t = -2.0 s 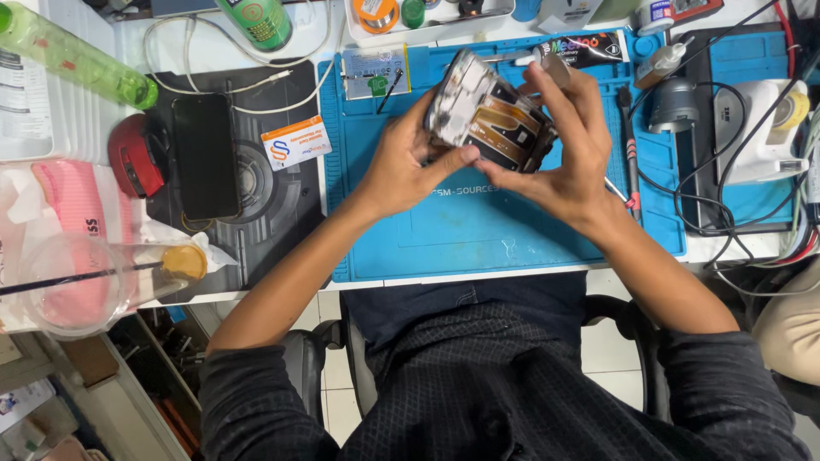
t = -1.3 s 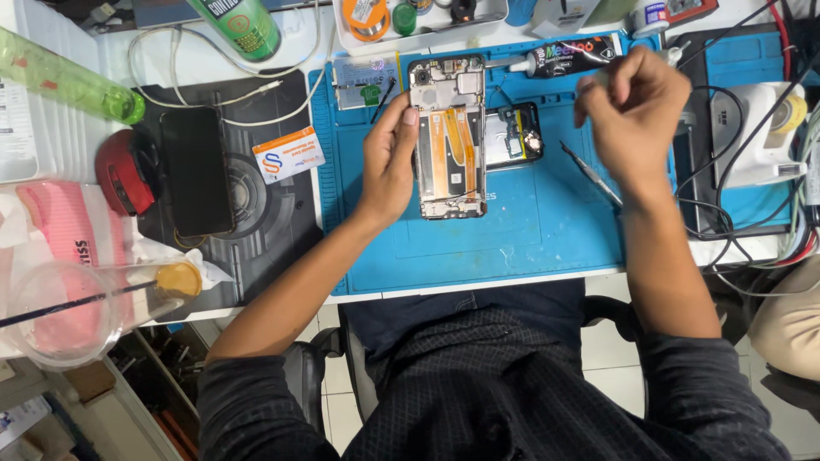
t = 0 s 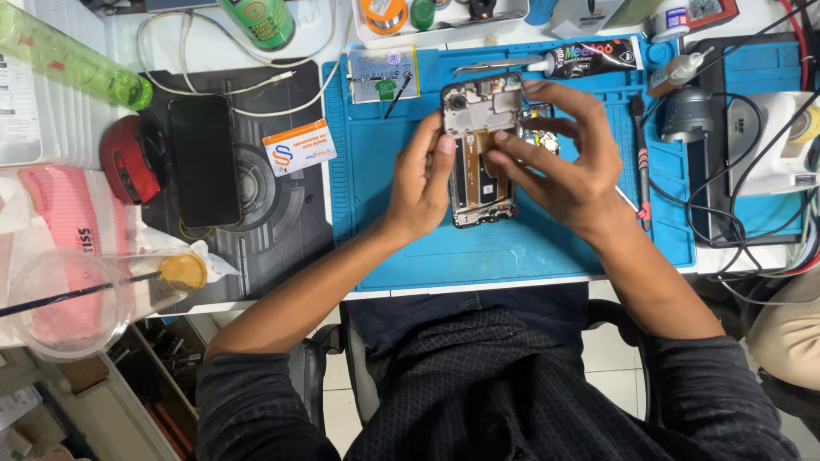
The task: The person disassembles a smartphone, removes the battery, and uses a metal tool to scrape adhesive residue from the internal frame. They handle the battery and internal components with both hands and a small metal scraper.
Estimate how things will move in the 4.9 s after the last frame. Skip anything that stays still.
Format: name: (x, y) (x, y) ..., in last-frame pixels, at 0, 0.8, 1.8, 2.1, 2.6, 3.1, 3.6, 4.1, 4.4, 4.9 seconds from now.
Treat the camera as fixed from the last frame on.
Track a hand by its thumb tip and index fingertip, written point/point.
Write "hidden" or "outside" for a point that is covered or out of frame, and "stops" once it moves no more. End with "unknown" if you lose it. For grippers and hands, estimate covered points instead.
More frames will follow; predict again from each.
phone inner frame with orange flex cables: (483, 151) (467, 159) (476, 180) (472, 179) (474, 179) (474, 181) (496, 204) (513, 216) (508, 215) (501, 214)
left hand: (451, 140)/(462, 113) (468, 148)/(472, 124) (483, 156)/(477, 103) (480, 155)/(477, 105) (480, 154)/(478, 113) (479, 156)/(480, 112) (507, 181)/(505, 140) (530, 210)/(524, 155) (523, 210)/(521, 154) (508, 198)/(504, 162)
right hand: (491, 149)/(498, 134) (474, 161)/(489, 134) (483, 134)/(488, 115) (485, 134)/(490, 114) (484, 135)/(490, 115) (487, 141)/(496, 121) (502, 160)/(531, 139) (522, 192)/(560, 162) (515, 195)/(553, 161) (496, 172)/(523, 143)

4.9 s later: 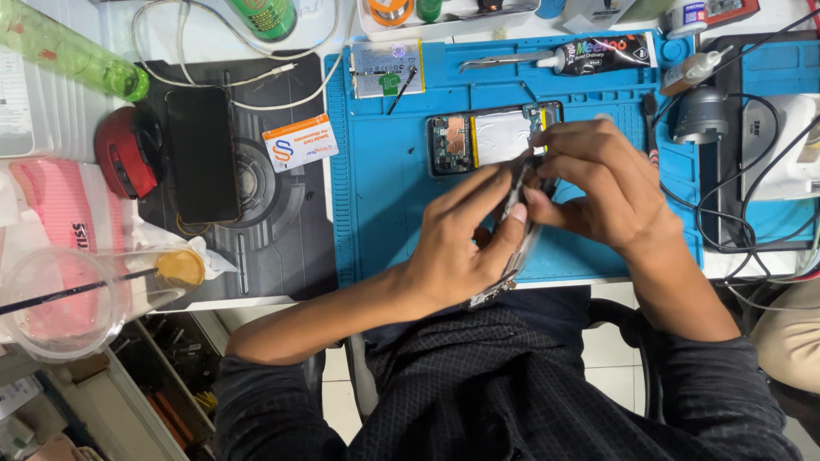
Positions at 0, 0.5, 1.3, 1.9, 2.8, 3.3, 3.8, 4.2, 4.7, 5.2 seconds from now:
phone inner frame with orange flex cables: (515, 228) (506, 220) (499, 214) (502, 218) (504, 219) (500, 219) (502, 227) (491, 239) (494, 252) (493, 250)
small camera module: hidden hidden hidden hidden (520, 164) (545, 160) (576, 157) (568, 174) (556, 171) (551, 163)
left hand: (523, 211)/(519, 172) (510, 189)/(508, 146) (503, 183)/(504, 146) (501, 189)/(505, 142) (504, 191)/(505, 146) (501, 189)/(503, 144) (493, 200)/(474, 146) (491, 235)/(463, 171) (476, 262)/(455, 192) (463, 267)/(434, 226)
right hand: (510, 183)/(542, 155) (518, 181)/(524, 150) (515, 173)/(518, 144) (503, 171)/(517, 140) (506, 180)/(526, 151) (534, 164)/(553, 141) (586, 161)/(577, 149) (581, 183)/(552, 119) (552, 185)/(546, 103) (557, 174)/(564, 88)

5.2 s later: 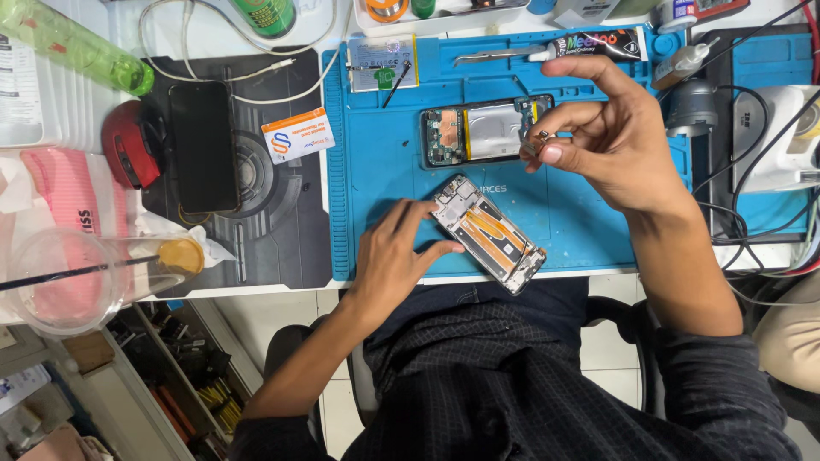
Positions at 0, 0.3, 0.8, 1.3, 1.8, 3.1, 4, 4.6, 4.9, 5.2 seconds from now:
small camera module: (537, 142) (535, 138) (529, 136) (520, 140) (518, 152) (502, 152) (485, 133) (496, 131) (491, 127) (475, 113)
left hand: (458, 250)/(430, 211) (475, 258)/(437, 227) (468, 258)/(448, 170) (493, 181)/(494, 168) (512, 178)/(515, 157) (495, 163)/(502, 145) (469, 136)/(480, 135) (484, 145)/(489, 113) (479, 137)/(486, 116) (466, 125)/(472, 103)
right hand: (542, 152)/(548, 72) (534, 151)/(543, 78) (525, 146)/(525, 68) (529, 146)/(511, 55) (525, 163)/(513, 68) (505, 156)/(515, 65) (494, 143)/(502, 124) (500, 145)/(503, 125) (493, 142)/(495, 119) (512, 131)/(512, 109)

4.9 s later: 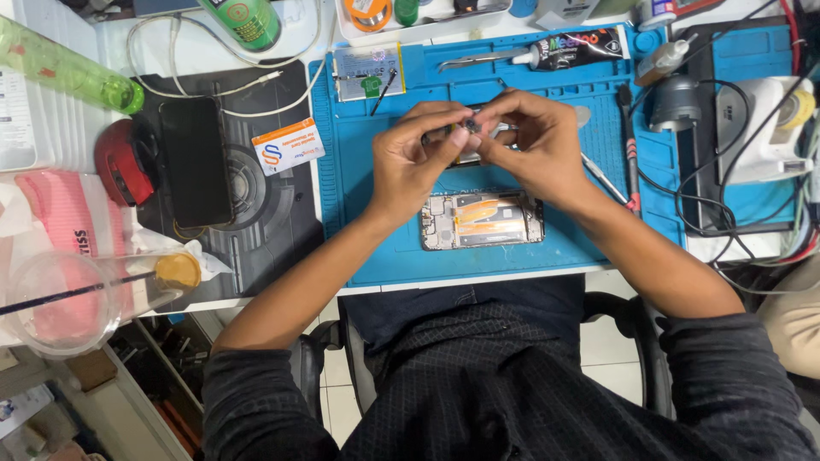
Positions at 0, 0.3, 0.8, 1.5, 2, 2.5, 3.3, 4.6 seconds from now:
small camera module: (470, 125) (455, 113) (453, 124) (450, 131) (439, 125) (453, 131) (448, 116) (461, 134)
left hand: (459, 136)/(465, 116) (447, 125)/(451, 104) (443, 133)/(451, 113) (438, 132)/(448, 131) (425, 125)/(435, 125) (442, 132)/(452, 131) (437, 120)/(451, 102) (461, 148)/(472, 130)
right hand: (474, 140)/(474, 118) (492, 128)/(491, 108) (555, 55)/(552, 62) (498, 243)/(503, 222) (485, 447)/(409, 430) (559, 127)/(553, 115) (459, 127)/(462, 117) (602, 141)/(625, 128)

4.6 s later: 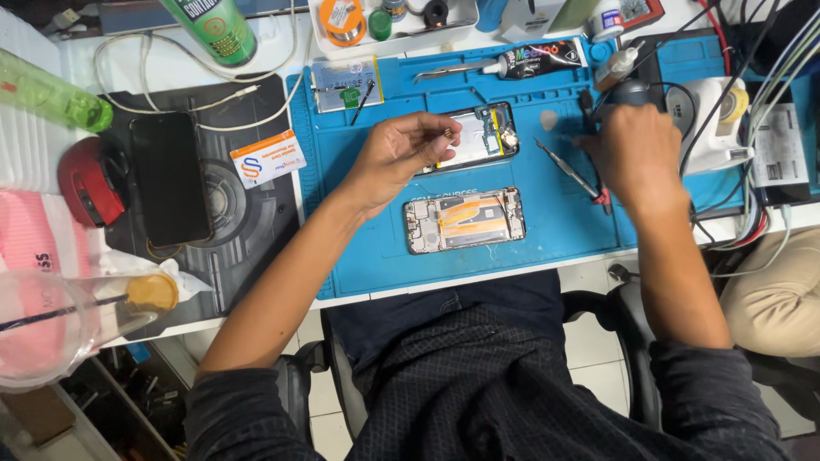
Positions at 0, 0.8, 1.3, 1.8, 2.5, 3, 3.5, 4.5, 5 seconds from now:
small camera module: (448, 133) (446, 118) (442, 116) (441, 123) (441, 120) (440, 119) (448, 131) stops
black and pink cleaning brush: (596, 147) (604, 1) outside outside (592, 112) (603, 130) (521, 116) (487, 111) (493, 113)
left hand: (450, 146)/(459, 130) (446, 127)/(446, 110) (439, 130)/(440, 115) (441, 134)/(440, 120) (441, 134)/(440, 119) (439, 133)/(440, 119) (443, 135)/(447, 126) stops
right hand: (579, 139)/(599, 126) outside (603, 4)/outside outside (597, 118)/(582, 91) (609, 144)/(594, 116) (534, 131)/(514, 102) (503, 135)/(470, 115) (496, 139)/(475, 115)

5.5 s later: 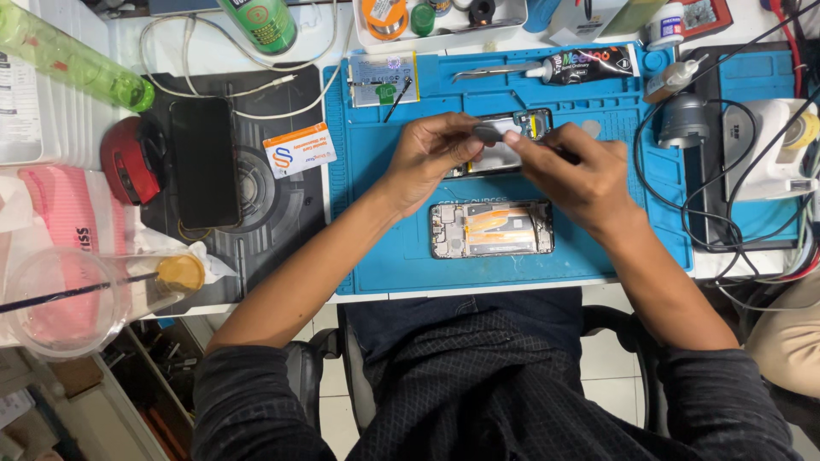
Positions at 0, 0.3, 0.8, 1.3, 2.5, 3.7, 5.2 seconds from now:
black and pink cleaning brush: (543, 146) (562, 138) (551, 146) (563, 146) (564, 141) (551, 150) (551, 145)
right hand: (525, 152)/(513, 134) (536, 145)/(525, 123) (535, 162)/(525, 136) (542, 154)/(532, 133) (541, 149)/(530, 131) (534, 152)/(524, 138) (534, 151)/(523, 133)

